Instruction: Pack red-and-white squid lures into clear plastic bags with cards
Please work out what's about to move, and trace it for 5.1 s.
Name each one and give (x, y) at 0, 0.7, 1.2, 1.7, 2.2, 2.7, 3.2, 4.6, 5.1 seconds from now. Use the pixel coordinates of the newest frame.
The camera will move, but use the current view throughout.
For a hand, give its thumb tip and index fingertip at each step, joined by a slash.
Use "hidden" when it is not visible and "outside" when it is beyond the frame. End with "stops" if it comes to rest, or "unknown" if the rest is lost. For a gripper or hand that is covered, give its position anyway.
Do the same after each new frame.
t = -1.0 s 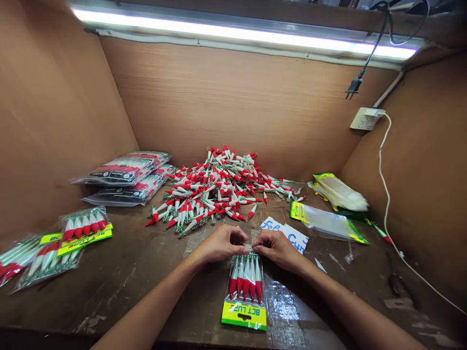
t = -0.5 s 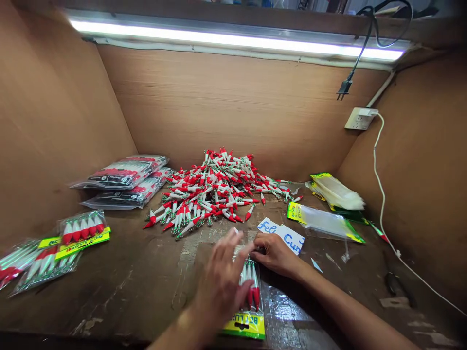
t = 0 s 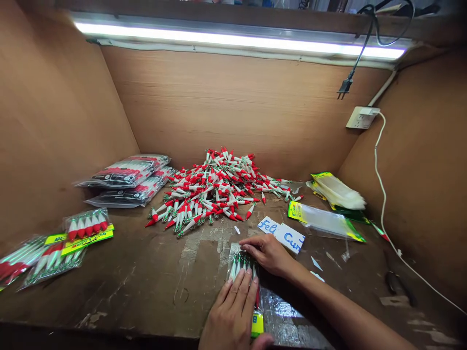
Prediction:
filled lure pack with yellow header: (246, 287) (244, 301) (244, 304) (242, 309) (251, 304) (241, 270) (257, 252) (248, 267) (259, 246)
left hand: (275, 339)/(259, 281) (236, 290)/(244, 268) (235, 283)/(247, 270) (234, 286)/(233, 278) (253, 287)/(243, 274) (237, 257)/(243, 255) (245, 266)/(237, 243) (243, 256)/(245, 246) (261, 241)/(261, 232)
right hand: (246, 250)/(238, 248) (253, 275)/(239, 268) (255, 283)/(244, 278) (268, 348)/(255, 292) (274, 278)/(268, 266) (263, 249)/(251, 257) (259, 267)/(248, 263) (265, 247)/(258, 240) (274, 225)/(268, 223)

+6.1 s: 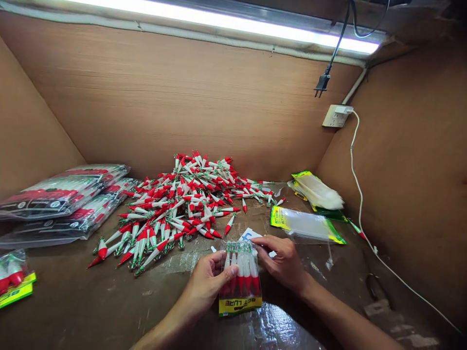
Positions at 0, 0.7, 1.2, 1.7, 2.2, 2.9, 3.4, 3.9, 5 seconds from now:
filled lure pack with yellow header: (239, 278) (244, 268) (243, 270) (230, 249) (203, 311) outside outside hidden hidden
folded white card with blue lettering: (252, 239) (252, 239) (252, 239) (252, 239) (254, 260) (249, 263) (251, 259) (317, 229) (314, 226)
left hand: (239, 267)/(243, 259) (226, 251)/(241, 251) (239, 265)/(243, 269) (223, 267)/(230, 260) (178, 295)/(181, 271) outside outside (166, 263)/(171, 240) (203, 289)/(214, 279)
right hand: (258, 249)/(250, 245) (252, 251)/(251, 262) (258, 243)/(253, 242) (269, 232)/(261, 230) (258, 246)/(256, 234) (256, 268)/(255, 241) (261, 264)/(258, 238) (318, 237)/(316, 216) (288, 218)/(286, 220)

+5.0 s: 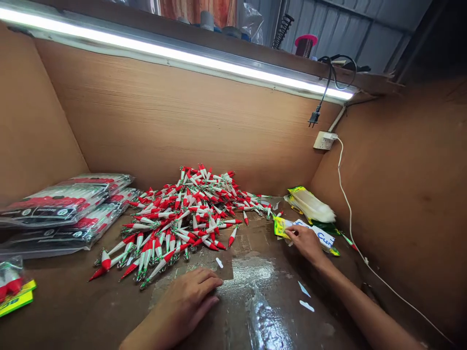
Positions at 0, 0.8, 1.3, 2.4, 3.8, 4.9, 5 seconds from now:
folded white card with blue lettering: (315, 234) (309, 232) (221, 293) (223, 301) (226, 288) (231, 288) (231, 285)
empty clear bag with yellow header: (298, 234) (258, 250) stops
red-and-white squid lure: hidden hidden hidden (254, 244) (234, 294) (233, 304) (233, 304)
left hand: (215, 297)/(225, 287) (221, 289)/(226, 268) (216, 276)/(212, 253) (201, 331)/(226, 270) (215, 313)/(225, 259) (209, 308)/(228, 264) (210, 306)/(225, 262)
right hand: (289, 230)/(287, 232) (315, 238)/(317, 224) (229, 272)/(227, 252) (267, 252)/(262, 247) (243, 297)/(242, 297) (234, 243)/(227, 242) (231, 241)/(224, 242)

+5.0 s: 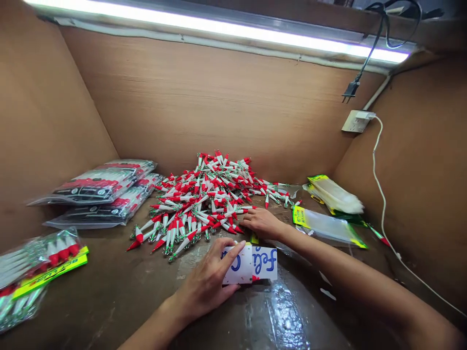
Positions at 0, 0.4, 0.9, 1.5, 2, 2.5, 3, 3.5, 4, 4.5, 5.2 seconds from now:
folded white card with blue lettering: (250, 264) (247, 271) (247, 268) (245, 269) (244, 268) (245, 268) (243, 268) (239, 269) (239, 267) (242, 268) (242, 269)
red-and-white squid lure: hidden (274, 209) (274, 242) (267, 254) (265, 253) (270, 250) (260, 258) (250, 264) (249, 263) (248, 271) (248, 271)
left hand: (229, 281)/(244, 243) (230, 291)/(244, 250) (231, 285)/(245, 248) (231, 289)/(243, 248) (230, 291)/(242, 248) (231, 291)/(242, 248) (231, 291)/(242, 249) (232, 291)/(242, 249) (230, 290)/(241, 248) (227, 293)/(240, 248) (227, 294)/(241, 249)
right hand: (247, 225)/(240, 225) (283, 214)/(280, 207) (287, 244)/(288, 229) (283, 259)/(281, 261) (280, 259)/(279, 259) (282, 247)/(285, 252) (271, 259)/(268, 262) (254, 266)/(255, 268) (257, 258)/(252, 257) (269, 192)/(266, 192) (276, 198)/(274, 198)

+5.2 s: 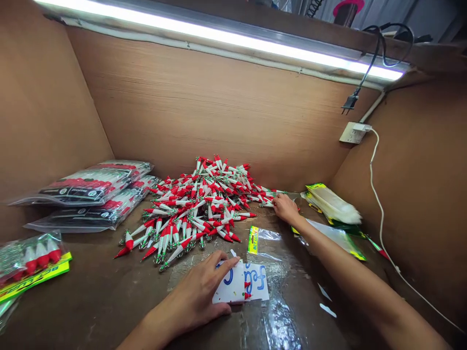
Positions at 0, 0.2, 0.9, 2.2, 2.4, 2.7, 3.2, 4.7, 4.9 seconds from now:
folded white card with blue lettering: (240, 282) (239, 282) (239, 283) (239, 284) (239, 284) (238, 283) (240, 282) (221, 288) (221, 288)
red-and-white squid lure: (269, 204) (267, 206) (266, 209) (274, 221) stops
red-and-white squid lure: hidden hidden hidden (273, 192) (271, 192) (267, 217) (269, 239) (218, 249) (217, 250)
left hand: (222, 309)/(239, 260) (222, 311)/(238, 260) (223, 312)/(239, 261) (223, 313)/(239, 262) (223, 313)/(239, 262) (222, 312)/(239, 261) (225, 308)/(239, 260) (219, 250)/(226, 247) (220, 254)/(227, 246)
right hand: (275, 206)/(273, 206) (274, 206)/(272, 206) (272, 209)/(270, 208) (278, 189)/(279, 191) (276, 191)/(276, 192) (277, 216)/(275, 212) (283, 236)/(279, 237) (223, 261)/(223, 267) (223, 263)/(224, 268)

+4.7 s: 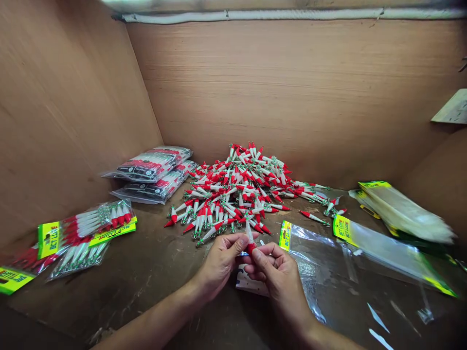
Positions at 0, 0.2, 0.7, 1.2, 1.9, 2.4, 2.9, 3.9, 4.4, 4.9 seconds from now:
red-and-white squid lure: (250, 236) (249, 237) (249, 237) (249, 239) (250, 238) (252, 240) (251, 237) (253, 236) (253, 235) (275, 214)
left hand: (250, 238)/(257, 236) (252, 242)/(258, 235) (253, 243)/(258, 235) (245, 234)/(257, 235) (252, 240)/(258, 239) (255, 243)/(261, 243) (252, 239)/(260, 235) (253, 243)/(256, 243) (253, 241)/(253, 246) (225, 221)/(226, 230)
right hand: (255, 250)/(253, 255) (255, 252)/(254, 256) (255, 253)/(255, 257) (255, 253)/(257, 257) (257, 245)/(255, 257) (257, 246)/(254, 254) (254, 250)/(254, 248) (255, 250)/(255, 243) (254, 248)/(255, 242) (280, 224)/(277, 220)

